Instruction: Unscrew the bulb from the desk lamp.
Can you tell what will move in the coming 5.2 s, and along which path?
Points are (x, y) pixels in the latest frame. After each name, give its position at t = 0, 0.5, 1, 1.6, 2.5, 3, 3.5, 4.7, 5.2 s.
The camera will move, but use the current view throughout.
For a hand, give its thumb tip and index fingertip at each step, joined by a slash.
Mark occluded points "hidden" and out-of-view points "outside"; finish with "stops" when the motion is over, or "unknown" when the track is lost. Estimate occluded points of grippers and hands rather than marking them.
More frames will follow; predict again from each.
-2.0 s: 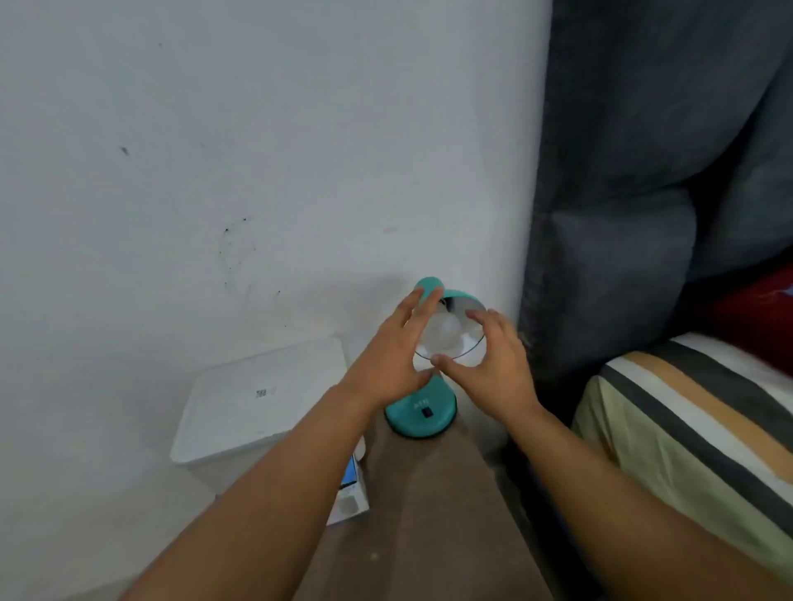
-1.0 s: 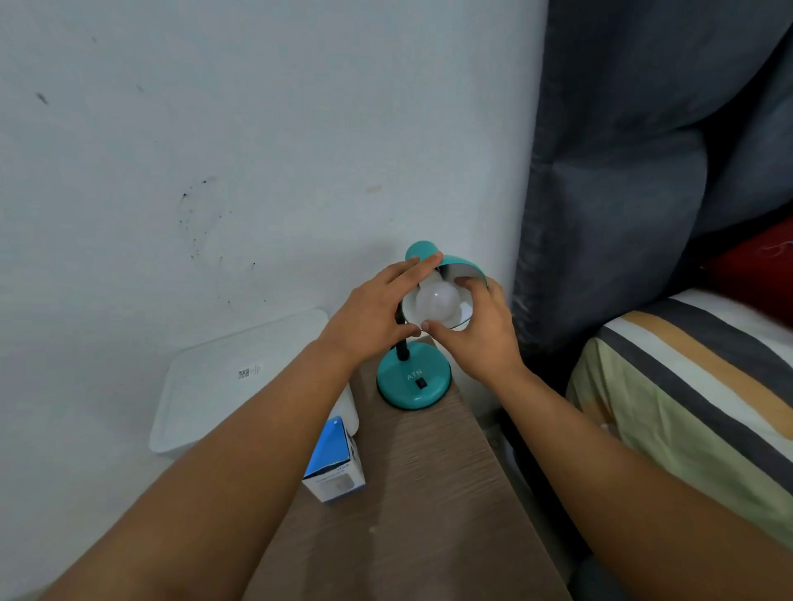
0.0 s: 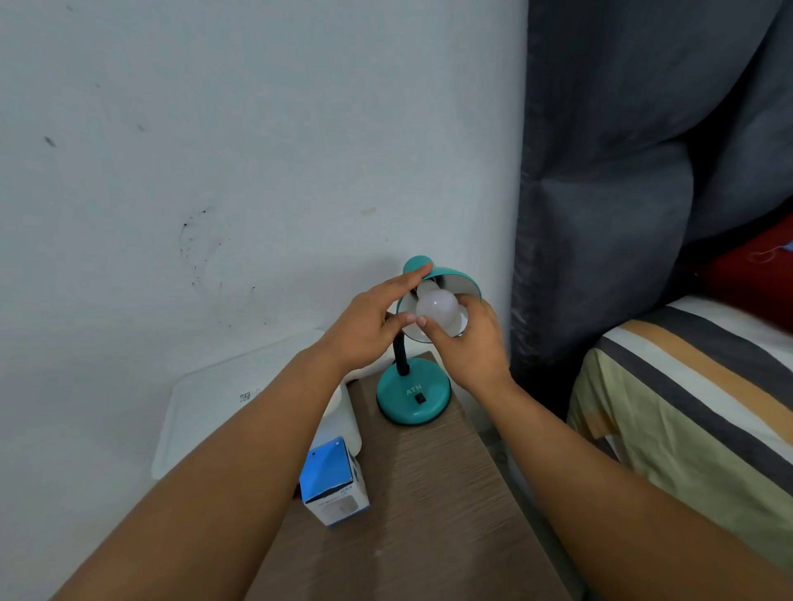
left hand: (413, 310)/(428, 263) (400, 279)/(417, 253) (407, 271)/(422, 247) (405, 271)/(418, 245) (399, 277)/(409, 252) (400, 278)/(411, 254) (398, 279)/(407, 254) stops
right hand: (420, 317)/(449, 296) (418, 308)/(447, 282) (416, 314)/(458, 289) (423, 312)/(449, 276) (422, 321)/(445, 273) (415, 317)/(448, 277) (403, 312)/(450, 284) (405, 316)/(452, 283) (401, 317)/(446, 293)

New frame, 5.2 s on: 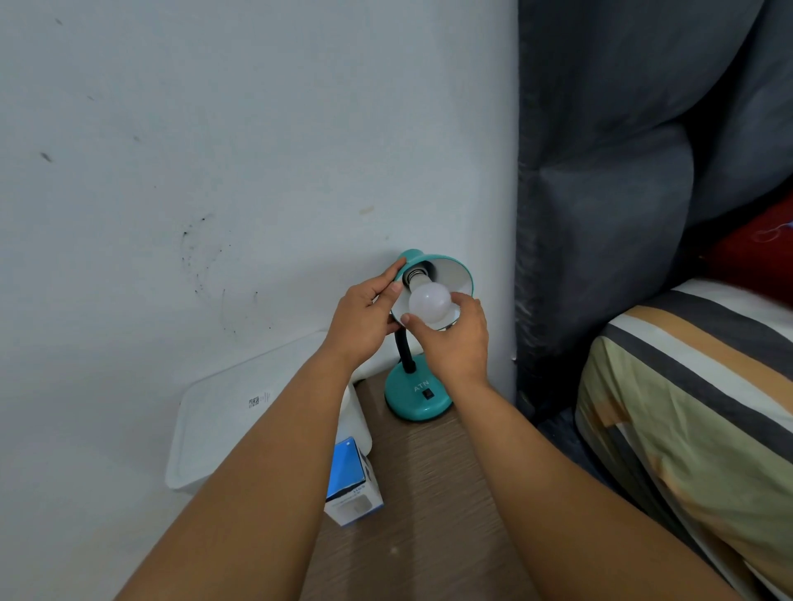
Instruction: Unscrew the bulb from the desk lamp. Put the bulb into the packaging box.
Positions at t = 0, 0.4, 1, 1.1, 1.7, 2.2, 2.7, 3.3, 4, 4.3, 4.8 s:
small white light bulb: (429, 299) (429, 301) (431, 305) (431, 308) (435, 318) (472, 377) (455, 469) (419, 440) (408, 450) (387, 471) (387, 471)
left hand: (397, 281)/(404, 255) (397, 283)/(404, 257) (398, 287)/(404, 262) (398, 288)/(403, 262) (398, 295)/(404, 269) (410, 324)/(393, 287) (443, 499)/(416, 453) (461, 503)/(417, 459) (451, 525)/(417, 474) (394, 564)/(383, 528) (345, 503)/(319, 477)
right hand: (405, 315)/(449, 288) (406, 315)/(448, 289) (420, 325)/(448, 282) (411, 328)/(455, 280) (420, 327)/(451, 293) (459, 375)/(488, 333) (455, 470)/(470, 431) (425, 455)/(441, 419) (427, 459)/(448, 417) (422, 459)/(429, 426) (353, 484)/(352, 447)

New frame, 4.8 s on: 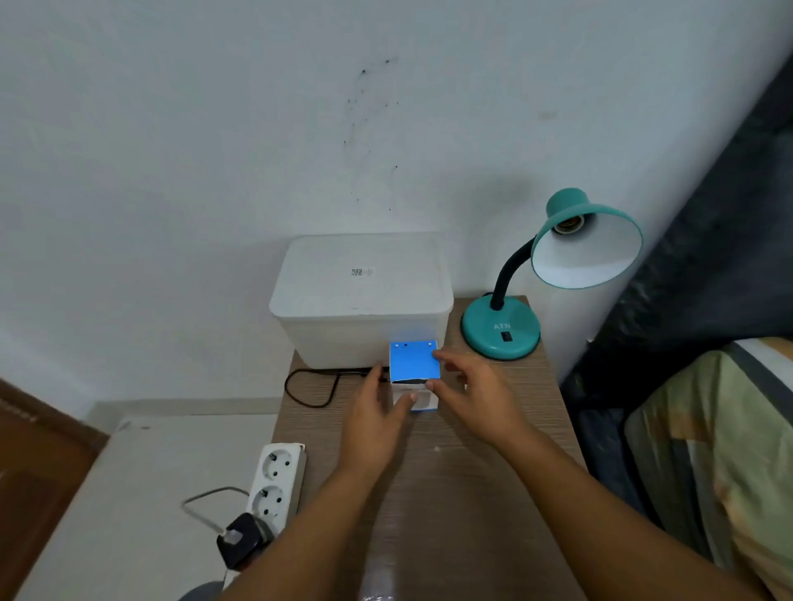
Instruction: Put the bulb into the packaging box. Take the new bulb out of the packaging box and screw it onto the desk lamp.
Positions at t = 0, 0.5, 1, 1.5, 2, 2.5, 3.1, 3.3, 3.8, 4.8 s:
larger white light bulb: hidden (413, 371) (413, 371) (414, 365) (414, 365) (420, 357) (469, 376) (474, 382) (509, 387) (624, 286)
blue and white bulb packaging box: (414, 373) (413, 378) (417, 376) (416, 376) (415, 377) (415, 375) (417, 373) (416, 376) (417, 377) (443, 382)
left hand: (416, 391)/(396, 361) (402, 391)/(391, 354) (405, 383)/(389, 334) (407, 385)/(390, 322) (406, 384)/(391, 318) (403, 388)/(389, 320) (410, 386)/(392, 333) (403, 390)/(400, 344) (402, 390)/(404, 363) (538, 310)/(546, 220)
right hand: (429, 379)/(434, 348) (430, 359)/(433, 340) (429, 324)/(434, 326) (414, 372)/(430, 348) (400, 370)/(422, 355) (413, 356)/(430, 339) (472, 382)/(484, 358) (475, 389)/(487, 364) (512, 391)/(527, 356) (581, 310)/(633, 273)

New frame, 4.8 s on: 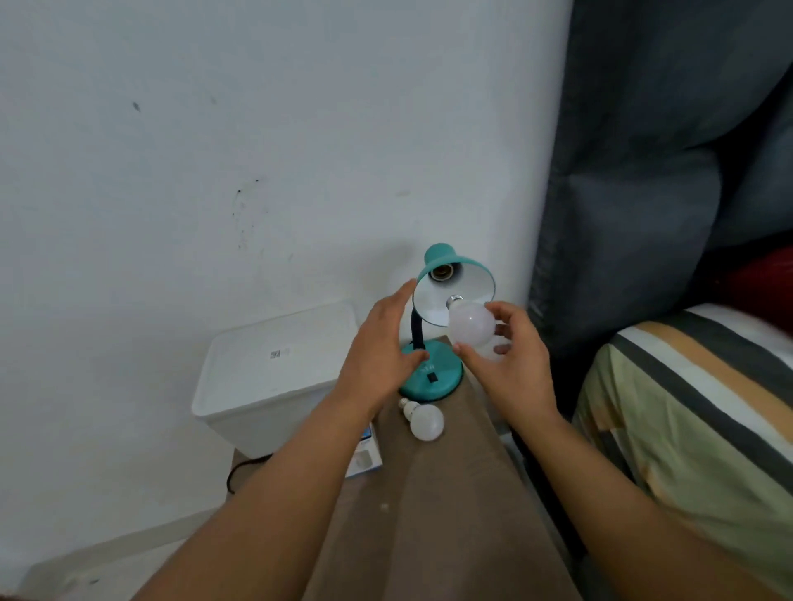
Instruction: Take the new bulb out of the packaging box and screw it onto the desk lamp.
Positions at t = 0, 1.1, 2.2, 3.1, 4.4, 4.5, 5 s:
larger white light bulb: (470, 322) (450, 297) stops
left hand: (429, 354)/(412, 280) (427, 315)/(437, 256) stops
right hand: (456, 346)/(485, 307) (434, 314)/(461, 280) (434, 302)/(467, 291) (438, 304)/(471, 287) (447, 296)/(476, 283) (440, 306)/(474, 282) (438, 313)/(469, 285)

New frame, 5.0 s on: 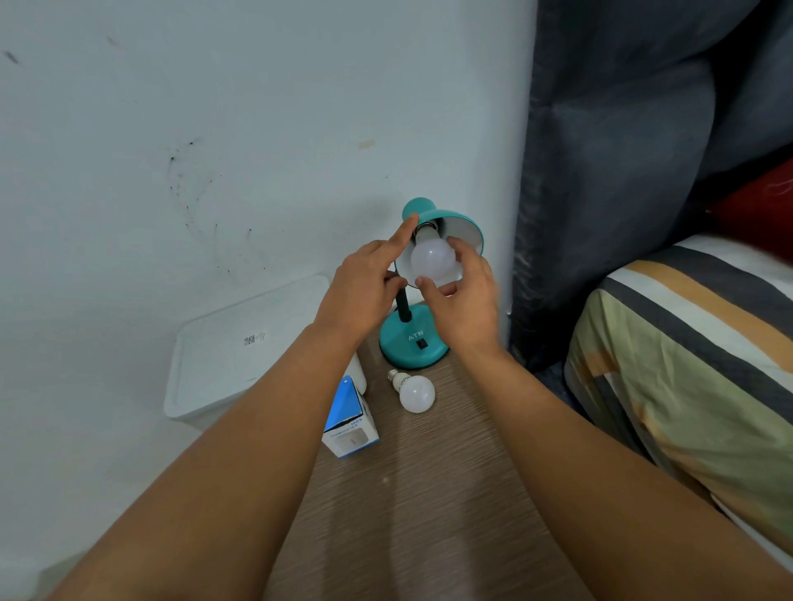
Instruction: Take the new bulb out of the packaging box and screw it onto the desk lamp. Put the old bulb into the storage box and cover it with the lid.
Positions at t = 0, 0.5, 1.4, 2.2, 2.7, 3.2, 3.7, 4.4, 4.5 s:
left hand: (400, 278)/(414, 214) (399, 277)/(413, 212) (400, 278)/(412, 213) (399, 278)/(412, 212) (401, 281)/(411, 215) (403, 282)/(411, 216) (361, 316)/(343, 266) (227, 397)/(171, 363) (226, 399)/(180, 362)
right hand: (419, 276)/(450, 240) (424, 261)/(454, 245) (417, 271)/(455, 243) (420, 263)/(451, 247) (416, 275)/(449, 236) (420, 268)/(452, 249) (420, 339)/(427, 314) (297, 373)/(331, 300) (301, 372)/(331, 298)

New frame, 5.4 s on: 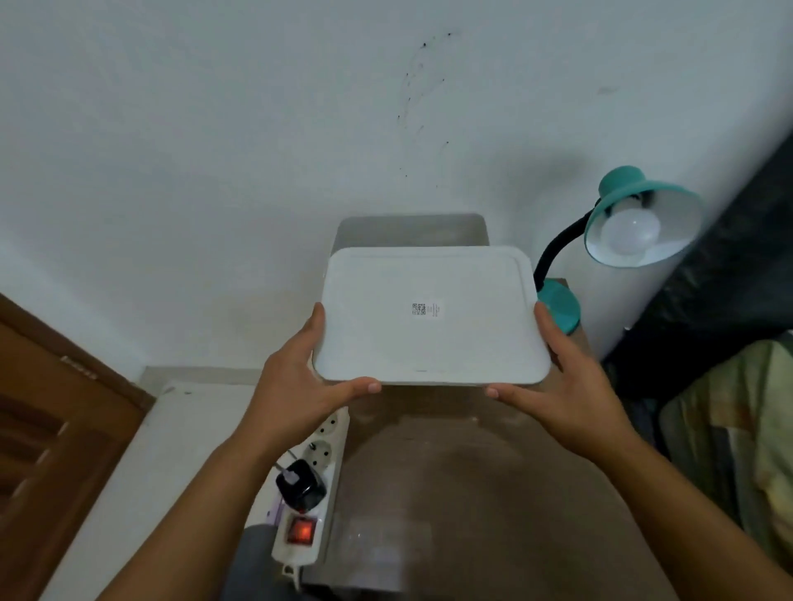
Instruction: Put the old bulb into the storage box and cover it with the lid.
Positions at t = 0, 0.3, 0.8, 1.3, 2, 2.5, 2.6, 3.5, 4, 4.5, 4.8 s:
small white light bulb: (527, 358) (527, 358) (527, 358) (527, 358) (527, 358) (527, 358) (526, 357) (506, 247) (439, 260) stops
white storage box lid: (430, 313) (467, 388) (480, 471) (469, 480) (476, 477) stops
left hand: (379, 380)/(320, 295) (414, 482)/(353, 380) (442, 575)/(376, 466) (429, 569)/(371, 480) (426, 517)/(384, 447) (384, 318)/(339, 276) (386, 302)/(330, 270) (366, 285)/(323, 255) (364, 282)/(321, 254) (362, 285)/(324, 256) (357, 311)/(335, 278)
right hand: (490, 389)/(542, 298) (542, 499)/(594, 385) (556, 597)/(595, 483) (533, 587)/(572, 492) (554, 533)/(576, 472) (531, 384)/(540, 349) (522, 359)/(535, 336) (489, 264)/(501, 225) (431, 280)/(430, 249) (443, 274)/(438, 242) (486, 309)/(487, 264)

